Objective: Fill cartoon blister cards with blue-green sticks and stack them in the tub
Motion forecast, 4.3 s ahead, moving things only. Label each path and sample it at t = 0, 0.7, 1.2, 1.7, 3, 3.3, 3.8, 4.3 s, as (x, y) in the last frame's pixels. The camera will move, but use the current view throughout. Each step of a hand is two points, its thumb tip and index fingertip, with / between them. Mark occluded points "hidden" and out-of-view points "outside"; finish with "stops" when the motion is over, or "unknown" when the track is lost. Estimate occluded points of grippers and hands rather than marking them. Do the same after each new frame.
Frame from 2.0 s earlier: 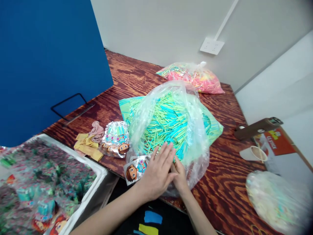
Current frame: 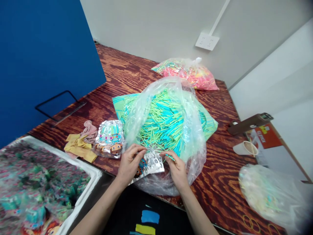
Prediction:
cartoon blister packet: (143, 164) (142, 163) (143, 162) (143, 168) (115, 135) hidden hidden hidden
bunch of blue-green sticks: (170, 157) (168, 148) (172, 140) (160, 141) hidden hidden hidden hidden
left hand: (145, 150)/(147, 153) (142, 150)/(144, 152) (144, 151)/(147, 153) (147, 152)/(148, 154) (113, 127)/(110, 124) (145, 158)/(146, 152) (147, 163)/(147, 154) (147, 163)/(147, 153)
right hand: (166, 156)/(162, 156) (165, 149)/(163, 145) (169, 135)/(169, 135) (158, 137)/(156, 138) (168, 149)/(165, 149) (161, 149)/(158, 145) (153, 144)/(152, 145) (155, 136)/(157, 140)

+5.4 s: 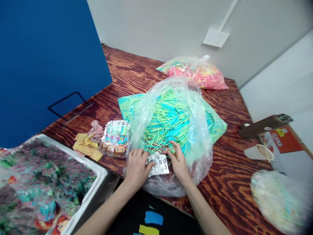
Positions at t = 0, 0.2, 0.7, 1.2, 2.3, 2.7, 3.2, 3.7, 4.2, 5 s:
cartoon blister packet: hidden (154, 165) (149, 165) (142, 165) (136, 167) (137, 166) (141, 170) (149, 171) (150, 169) (137, 167)
bunch of blue-green sticks: (172, 149) (171, 154) (174, 154) (174, 155) (172, 155) (172, 156) (172, 156) (163, 141) (155, 154) (142, 157)
left hand: (154, 161)/(150, 157) (151, 157)/(149, 160) (145, 154)/(146, 157) (141, 149)/(145, 152) (142, 150)/(138, 151) (140, 149)/(139, 157) (146, 152)/(146, 155) (152, 156)/(153, 162) (153, 155)/(155, 153) (139, 152)/(140, 147)
right hand: (169, 151)/(168, 144) (168, 152)/(165, 151) (169, 151)/(165, 152) (170, 153)/(166, 152) (168, 154)/(162, 152) (168, 154)/(162, 152) (168, 153)/(163, 153) (168, 134)/(166, 136) (160, 146)/(157, 141) (166, 157)/(162, 160)

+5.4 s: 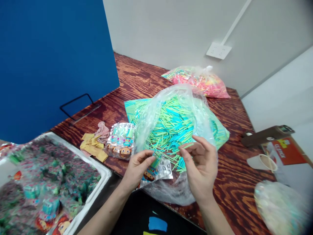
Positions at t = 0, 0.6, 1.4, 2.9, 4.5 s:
cartoon blister packet: (152, 168) (152, 169) (148, 182) (129, 153) hidden
bunch of blue-green sticks: (155, 162) (155, 164) (149, 182) (131, 145) hidden
single green stick: (188, 145) (161, 153) hidden hidden hidden
left hand: (154, 158)/(155, 154) (155, 157)/(155, 157) (153, 158)/(155, 159) (113, 128)/(113, 129) unknown
right hand: (183, 151)/(192, 138) (165, 153)/(164, 151) (159, 162)/(155, 159) (133, 133)/(132, 136) (132, 141)/(136, 129)

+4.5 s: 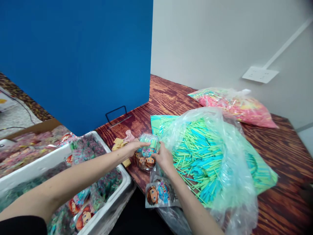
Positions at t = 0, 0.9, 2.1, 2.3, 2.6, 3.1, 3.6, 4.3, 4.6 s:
stack of filled cartoon packets: (148, 149) (146, 149) (144, 156) (146, 148) (144, 148) (119, 154) (34, 171) (71, 155) (71, 154)
right hand: (153, 154)/(159, 143) (145, 161)/(147, 140) (143, 160)/(146, 144) (144, 158)/(146, 144) (145, 159)/(144, 145) (125, 166)/(123, 153) (94, 195)/(89, 182) (100, 206)/(93, 194) (111, 208)/(103, 197)

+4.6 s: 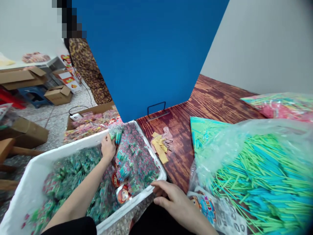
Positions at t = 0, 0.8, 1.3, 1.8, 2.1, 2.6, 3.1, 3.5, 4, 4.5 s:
cartoon blister packet: hidden (213, 212) (213, 212) (213, 212) (213, 212) (213, 212) (214, 205) (212, 200) (218, 207) (229, 207)
bunch of blue-green sticks: hidden hidden hidden hidden hidden hidden (303, 204) (311, 228) (264, 228) (272, 224)
right hand: (157, 202)/(149, 187) (172, 214)/(164, 194) outside/(235, 220) (300, 230)/(281, 218) (312, 214)/(289, 203) (296, 207)/(285, 200) (301, 202)/(289, 195) (309, 223)/(290, 220) (258, 224)/(251, 208) (265, 220)/(254, 213)

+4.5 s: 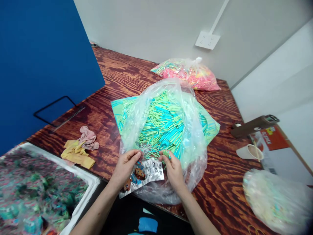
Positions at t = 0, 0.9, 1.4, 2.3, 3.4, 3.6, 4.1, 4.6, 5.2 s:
cartoon blister packet: (141, 166) (140, 163) (154, 172) (134, 168) (144, 172) (145, 172) (146, 167) (147, 163) (145, 160)
bunch of blue-green sticks: (167, 155) (168, 156) (162, 164) (164, 160) (159, 145) (163, 142) (153, 152) (154, 150) (150, 152)
left hand: (143, 153)/(143, 157) (138, 153)/(142, 158) (148, 169)/(156, 169) (136, 153)/(140, 154) (146, 160)/(149, 162) (147, 160)/(150, 162) (147, 158)/(149, 156) (149, 153)/(151, 150) (148, 152)/(149, 149)
right hand: (164, 155)/(159, 155) (163, 155)/(158, 157) (156, 165)/(151, 162) (158, 159)/(154, 161) (161, 137)/(161, 140) (165, 133)/(165, 135) (153, 147)/(149, 146) (162, 146)/(161, 139) (153, 148)/(149, 145)

